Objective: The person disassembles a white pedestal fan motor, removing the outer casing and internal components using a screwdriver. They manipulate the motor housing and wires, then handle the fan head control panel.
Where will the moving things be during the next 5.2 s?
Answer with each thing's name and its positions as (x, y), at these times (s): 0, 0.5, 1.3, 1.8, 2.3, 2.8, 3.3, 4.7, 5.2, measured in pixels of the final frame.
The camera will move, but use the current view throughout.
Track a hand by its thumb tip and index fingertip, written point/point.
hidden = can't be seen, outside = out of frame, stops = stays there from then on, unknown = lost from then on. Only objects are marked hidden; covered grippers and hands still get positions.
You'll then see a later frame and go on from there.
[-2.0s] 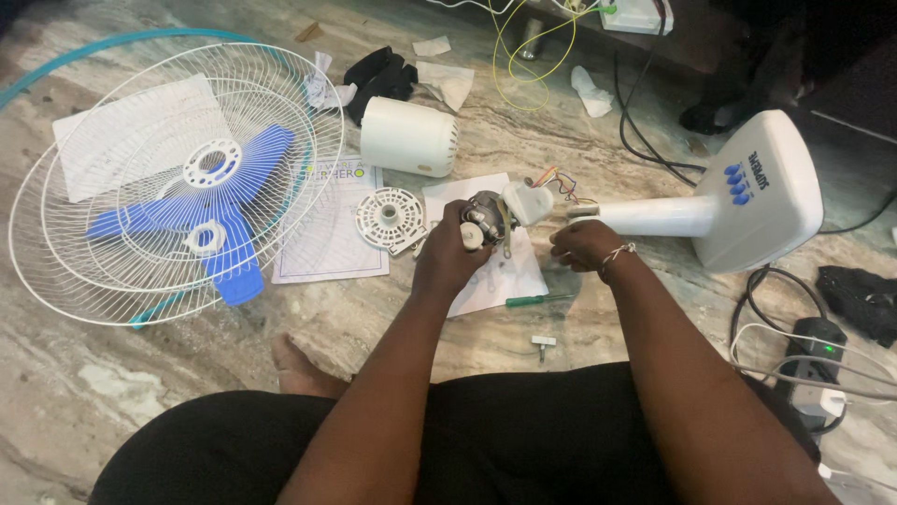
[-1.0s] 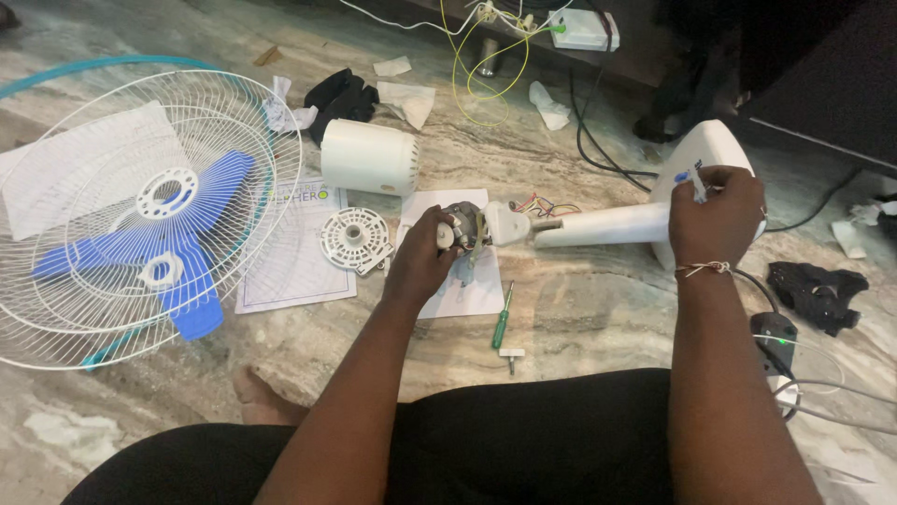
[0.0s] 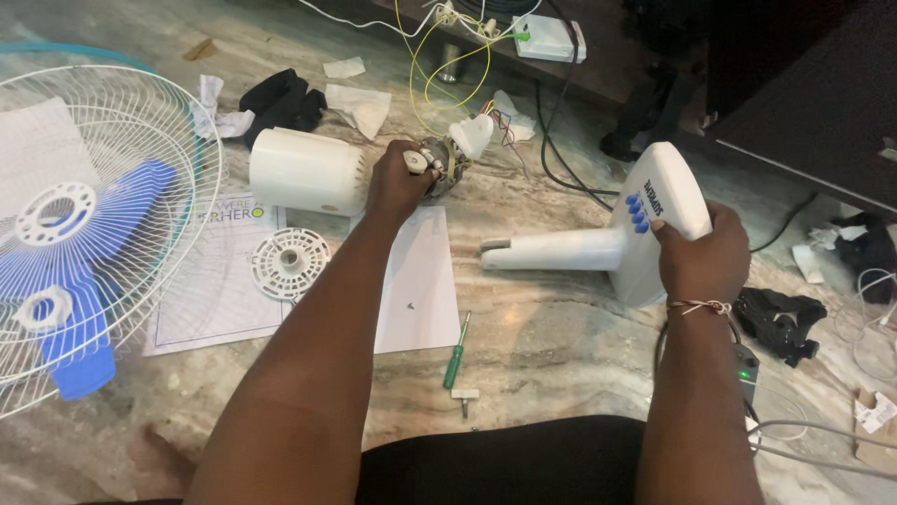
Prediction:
fan motor assembly with white bracket and wires: (446, 157) (453, 159) (447, 169) (408, 220) stops
white fan stand with blue buttons and black underside: (638, 231) (640, 233) (633, 242) (599, 276) (532, 299) (485, 277) (437, 274) (444, 273) (445, 288)
green screwdriver: (457, 355) (457, 355) (457, 355) (457, 355) (457, 355) (457, 355) (457, 355) (506, 319) (520, 282)
left hand: (435, 174)/(415, 149) (439, 177)/(423, 153) (429, 198)/(406, 151) (463, 254)/(458, 220) (556, 352)/(528, 286) (453, 289)/(430, 259) (385, 280)/(377, 255) (390, 289)/(389, 262) (396, 280)/(391, 257)
right hand: (653, 223)/(703, 210) (653, 220)/(700, 205) (644, 220)/(691, 204) (613, 228)/(675, 209) (536, 262)/(600, 227) (535, 281)/(529, 278) (489, 335)/(494, 340) (499, 294)/(492, 295) (504, 288)/(498, 260)

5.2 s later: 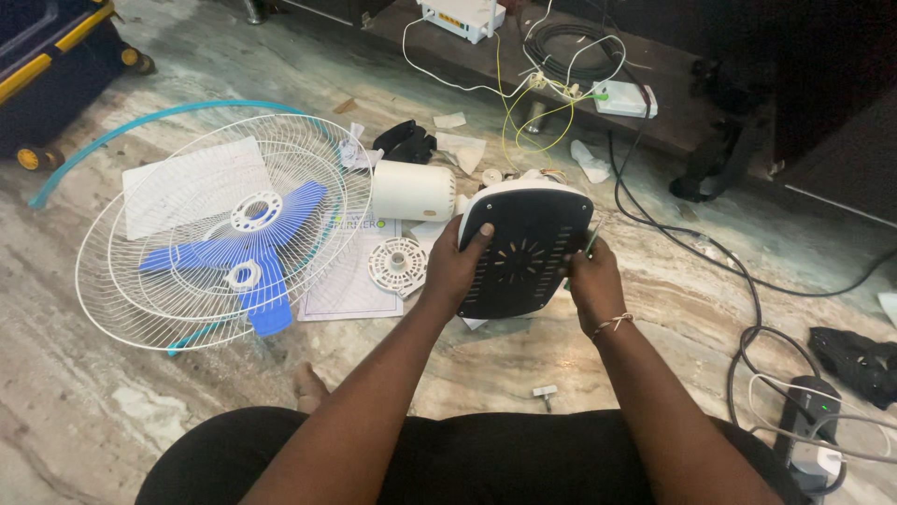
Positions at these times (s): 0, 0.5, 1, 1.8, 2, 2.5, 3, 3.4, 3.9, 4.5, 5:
green screwdriver: (583, 257) (528, 250) (529, 247) (532, 245) (532, 245) (532, 247) (533, 247) (529, 250) (531, 253) (536, 261) (531, 253)
left hand: (490, 224)/(484, 217) (504, 230)/(494, 209) (500, 226)/(493, 208) (505, 230)/(497, 209) (504, 231)/(496, 209) (503, 230)/(495, 209) (505, 234)/(495, 212) (501, 235)/(494, 210) (508, 219)/(507, 195) (503, 225)/(506, 196) (500, 223)/(506, 192)
right hand: (570, 254)/(566, 233) (529, 245)/(509, 230) (530, 247)/(504, 232) (532, 246)/(510, 238) (534, 246)/(511, 240) (534, 247)/(511, 242) (539, 239)/(523, 242) (537, 244)/(505, 241) (537, 250)/(514, 245) (542, 247)/(513, 254) (534, 239)/(509, 243)

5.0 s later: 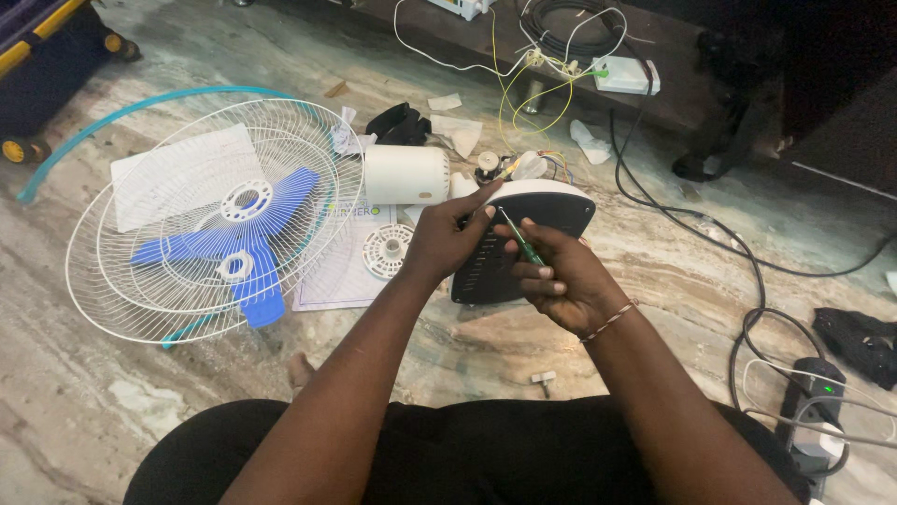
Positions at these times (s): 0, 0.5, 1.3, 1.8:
left hand: (492, 213)/(498, 180) (491, 211)/(497, 179) (486, 221)/(502, 191) (490, 219)/(498, 202)

